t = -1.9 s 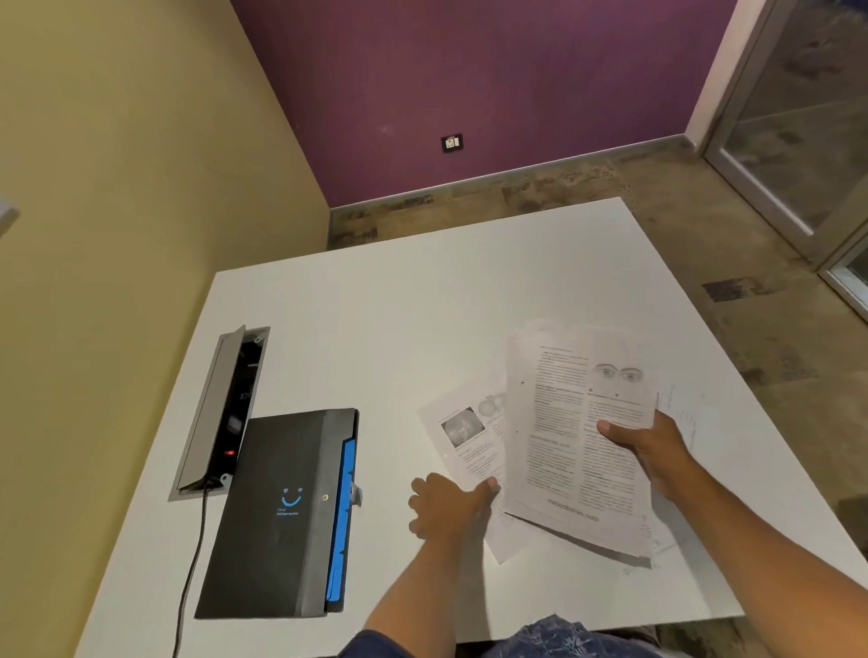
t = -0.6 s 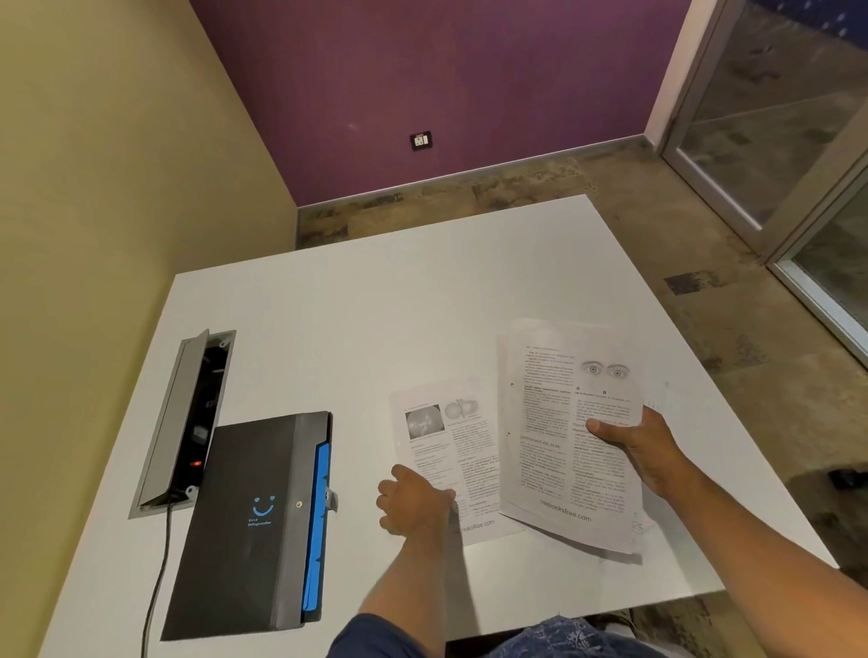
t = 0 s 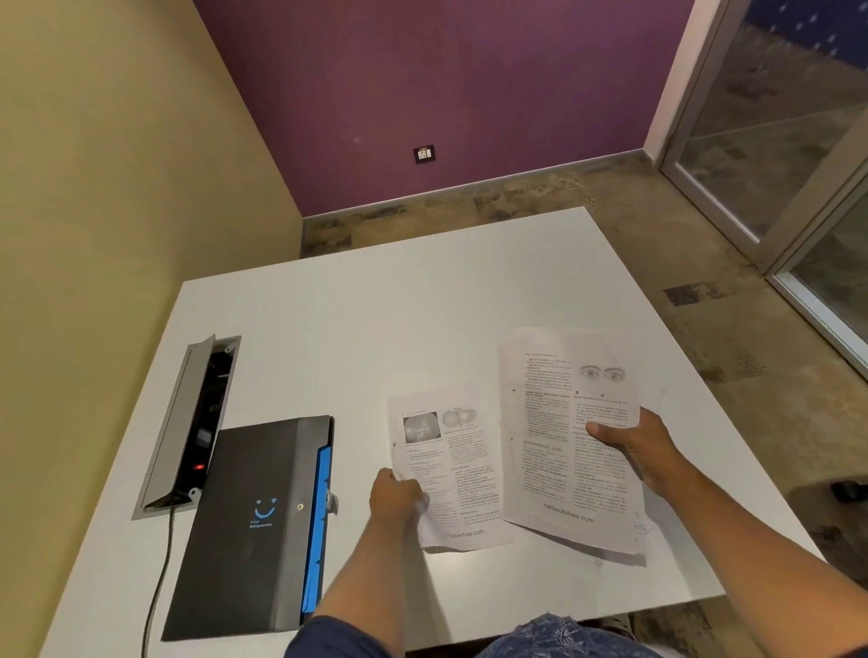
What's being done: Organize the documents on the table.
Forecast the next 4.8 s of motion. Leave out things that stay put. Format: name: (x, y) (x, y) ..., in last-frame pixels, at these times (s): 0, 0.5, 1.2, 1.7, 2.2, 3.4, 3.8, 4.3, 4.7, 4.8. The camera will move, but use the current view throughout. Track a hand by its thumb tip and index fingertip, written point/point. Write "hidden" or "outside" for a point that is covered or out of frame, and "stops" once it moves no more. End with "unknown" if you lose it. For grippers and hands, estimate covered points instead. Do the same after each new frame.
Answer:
stack of printed papers: (572, 437) (560, 441) (537, 441) (517, 446) (487, 443) (469, 434) (464, 465) (455, 477) stops
printed sheet with dark photo: (450, 468) (436, 432) (489, 447) (492, 448) (482, 443) (469, 438) (467, 467) (458, 480) stops
worksheet with tables: (623, 445) (623, 445) (623, 445) (623, 445) (623, 445) (623, 445) (603, 436) (599, 435) stops
left hand: (414, 502)/(408, 489) (406, 430)/(408, 415) (453, 466)/(456, 455) (461, 442)/(443, 438) (467, 442)/(464, 434) (455, 457)/(444, 435) (435, 468)/(432, 455) (428, 480)/(427, 467) stops
right hand: (587, 430)/(586, 405) (570, 436)/(572, 409) (523, 429)/(521, 405) (518, 428)/(511, 395) (507, 411)/(508, 390) (497, 440)/(500, 420) (543, 444)/(568, 418) (573, 465)/(584, 415) (593, 463)/(584, 411) (591, 456)/(579, 415)

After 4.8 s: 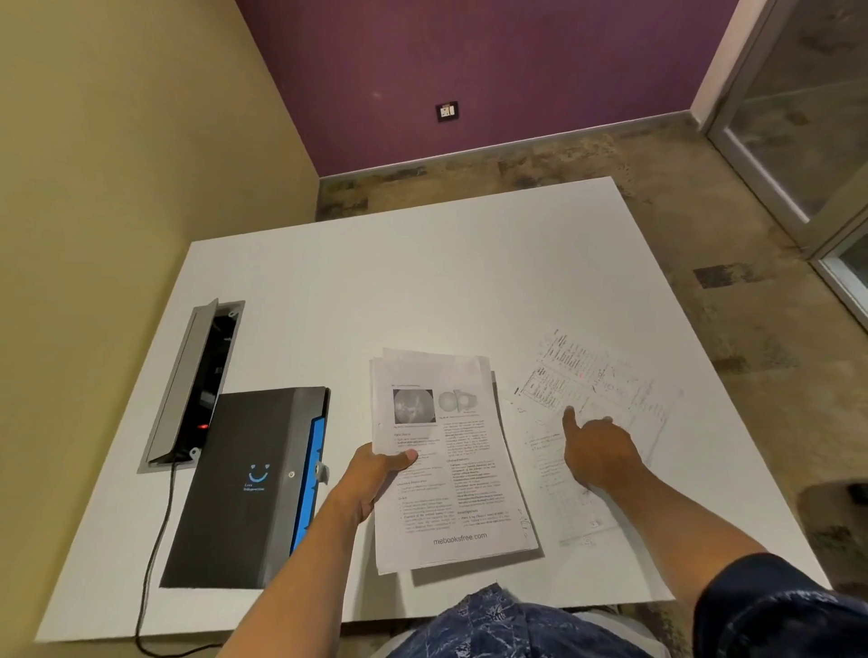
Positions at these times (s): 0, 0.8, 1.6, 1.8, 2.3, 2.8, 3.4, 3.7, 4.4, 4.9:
stack of printed papers: (446, 459) (449, 463) (438, 461) (443, 460) (461, 445) (463, 430) (433, 425) (427, 440) (409, 466) (404, 463)
worksheet with tables: (586, 430) (569, 437) (541, 368) (494, 407) (461, 438) (460, 423) (434, 425) (429, 439) (411, 464) (402, 464)
worksheet with circle diagrams and red marks: hidden (580, 528) (580, 528) (580, 528) (580, 528) (580, 528) (563, 507) (554, 501) (544, 477) (487, 419)
left hand: (415, 456)/(417, 445) (421, 461)/(422, 448) (412, 460)/(412, 447) (416, 454)/(417, 443) (415, 434)/(423, 425) (381, 382)/(426, 409) (418, 432)/(409, 413) (410, 452)/(405, 427) (392, 476)/(388, 453) (396, 470)/(390, 451)
right hand: (585, 447)/(578, 404) (587, 434)/(640, 397) (583, 361)/(587, 345) (529, 384)/(534, 377) (496, 414)/(499, 410) (486, 417)/(483, 382) (528, 426)/(572, 418) (538, 470)/(593, 448) (551, 426)/(565, 426) (523, 349)/(520, 336)

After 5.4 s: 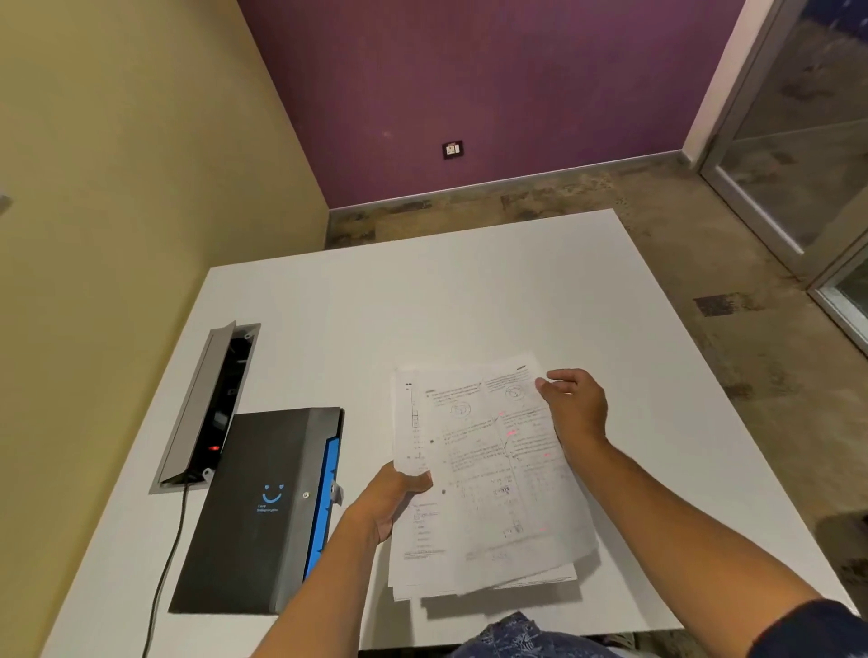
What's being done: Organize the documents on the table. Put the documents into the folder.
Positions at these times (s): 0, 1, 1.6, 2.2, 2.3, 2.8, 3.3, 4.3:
stack of printed papers: (481, 482) (482, 447) (487, 422) (491, 440) (491, 434) (504, 444) (498, 443) (505, 456)
worksheet with circle diagrams and red marks: (499, 468) (487, 438) (487, 426) (491, 444) (491, 438) (504, 446) (498, 443) (505, 456)
left hand: (443, 482)/(445, 463) (397, 407)/(443, 424) (459, 447)/(446, 417) (458, 468)/(449, 446) (460, 468)/(455, 450) (451, 460)/(462, 441) (430, 481)/(447, 474) (369, 460)/(368, 449)
right hand: (540, 380)/(552, 377) (509, 431)/(509, 397) (508, 442)/(521, 409) (522, 474)/(524, 438) (518, 473)/(524, 435) (529, 442)/(533, 419) (532, 447)/(536, 427) (435, 459)/(441, 433)

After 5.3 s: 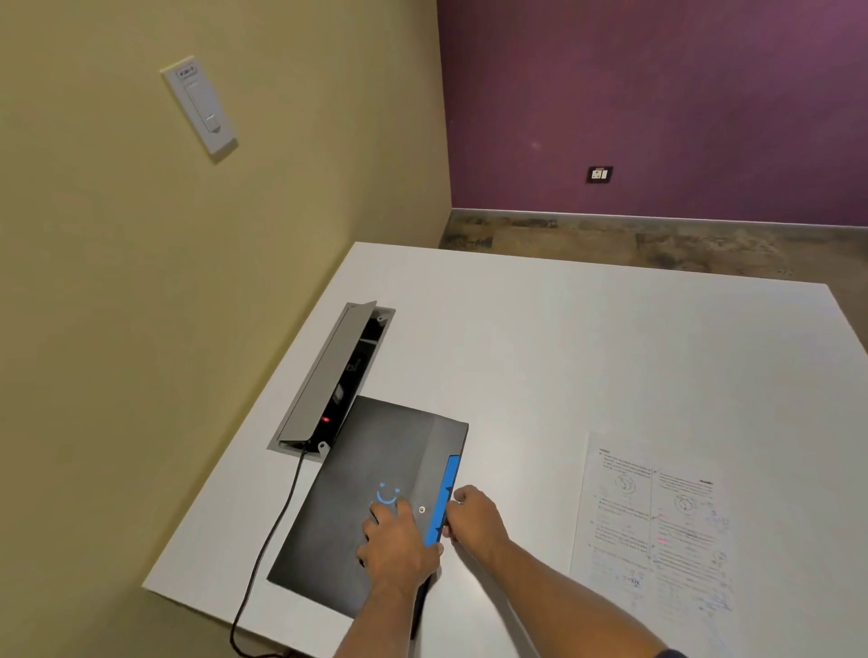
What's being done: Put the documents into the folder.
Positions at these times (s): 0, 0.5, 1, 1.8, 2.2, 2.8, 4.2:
black expanding folder with blue dividers: (376, 505) (381, 507) (428, 495) (491, 487) (518, 492) (544, 499) (533, 499)
left hand: (441, 542)/(399, 500) (438, 514)/(404, 484) (453, 476)/(467, 419) (448, 446)/(460, 414) (483, 451)/(493, 415) (526, 464)/(527, 424) (516, 463)/(519, 425)
right hand: (450, 514)/(453, 504) (479, 515)/(452, 485) (525, 507)/(505, 480) (573, 498)/(563, 492) (574, 535)/(532, 481) (649, 551)/(749, 573) (682, 551)/(702, 564)

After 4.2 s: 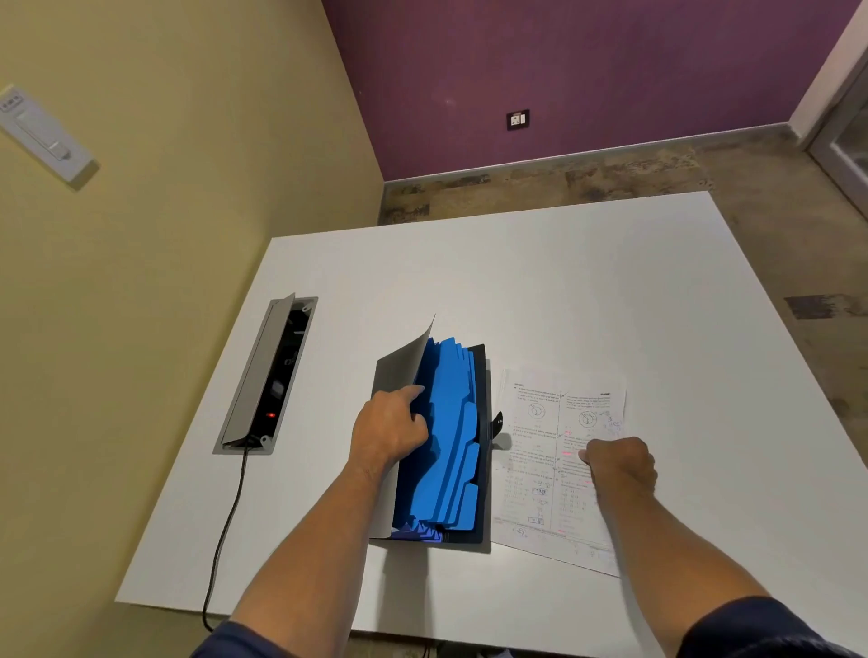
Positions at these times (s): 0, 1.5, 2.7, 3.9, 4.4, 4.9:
stack of printed papers: (560, 465) (495, 424) (450, 423) (440, 429) (447, 422) (464, 422)
worksheet with circle diagrams and red marks: (560, 465) (495, 424) (450, 423) (440, 429) (447, 422) (464, 422)
black expanding folder with blue dividers: (431, 441) (405, 442) (443, 441) (454, 428) (461, 426) (468, 426)
left hand: (416, 414)/(419, 379) (386, 415)/(405, 373) (420, 410)/(427, 367) (424, 395)/(432, 351) (428, 397)/(441, 352) (436, 393)/(445, 350)
right hand: (583, 456)/(601, 463) (521, 380)/(512, 363) (460, 397)/(487, 352) (458, 384)/(459, 381) (465, 363)/(466, 377) (480, 353)/(506, 332)

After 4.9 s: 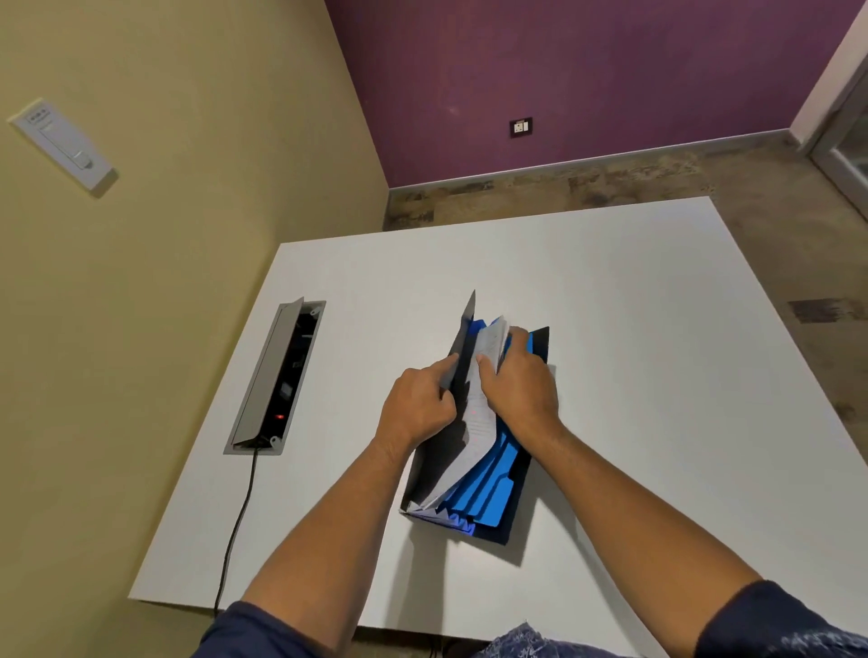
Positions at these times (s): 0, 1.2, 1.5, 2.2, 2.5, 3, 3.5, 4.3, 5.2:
black expanding folder with blue dividers: (475, 425) (481, 424) (479, 419) (480, 417) (484, 435) (491, 440) (491, 440) (491, 440) (418, 312)
left hand: (443, 392)/(452, 351) (449, 392)/(459, 352) (446, 388)/(455, 346) (452, 380)/(449, 351) (527, 432)/(516, 399) (499, 491)/(509, 451) (497, 489)/(510, 449) (454, 466)/(427, 468) (405, 355)/(379, 330)
right hand: (486, 353)/(511, 334) (476, 360)/(494, 322) (453, 382)/(472, 333) (539, 394)/(544, 389) (552, 416)/(550, 423) (540, 435)/(542, 425) (537, 444)/(541, 438) (539, 458)/(560, 446) (458, 331)/(470, 308)

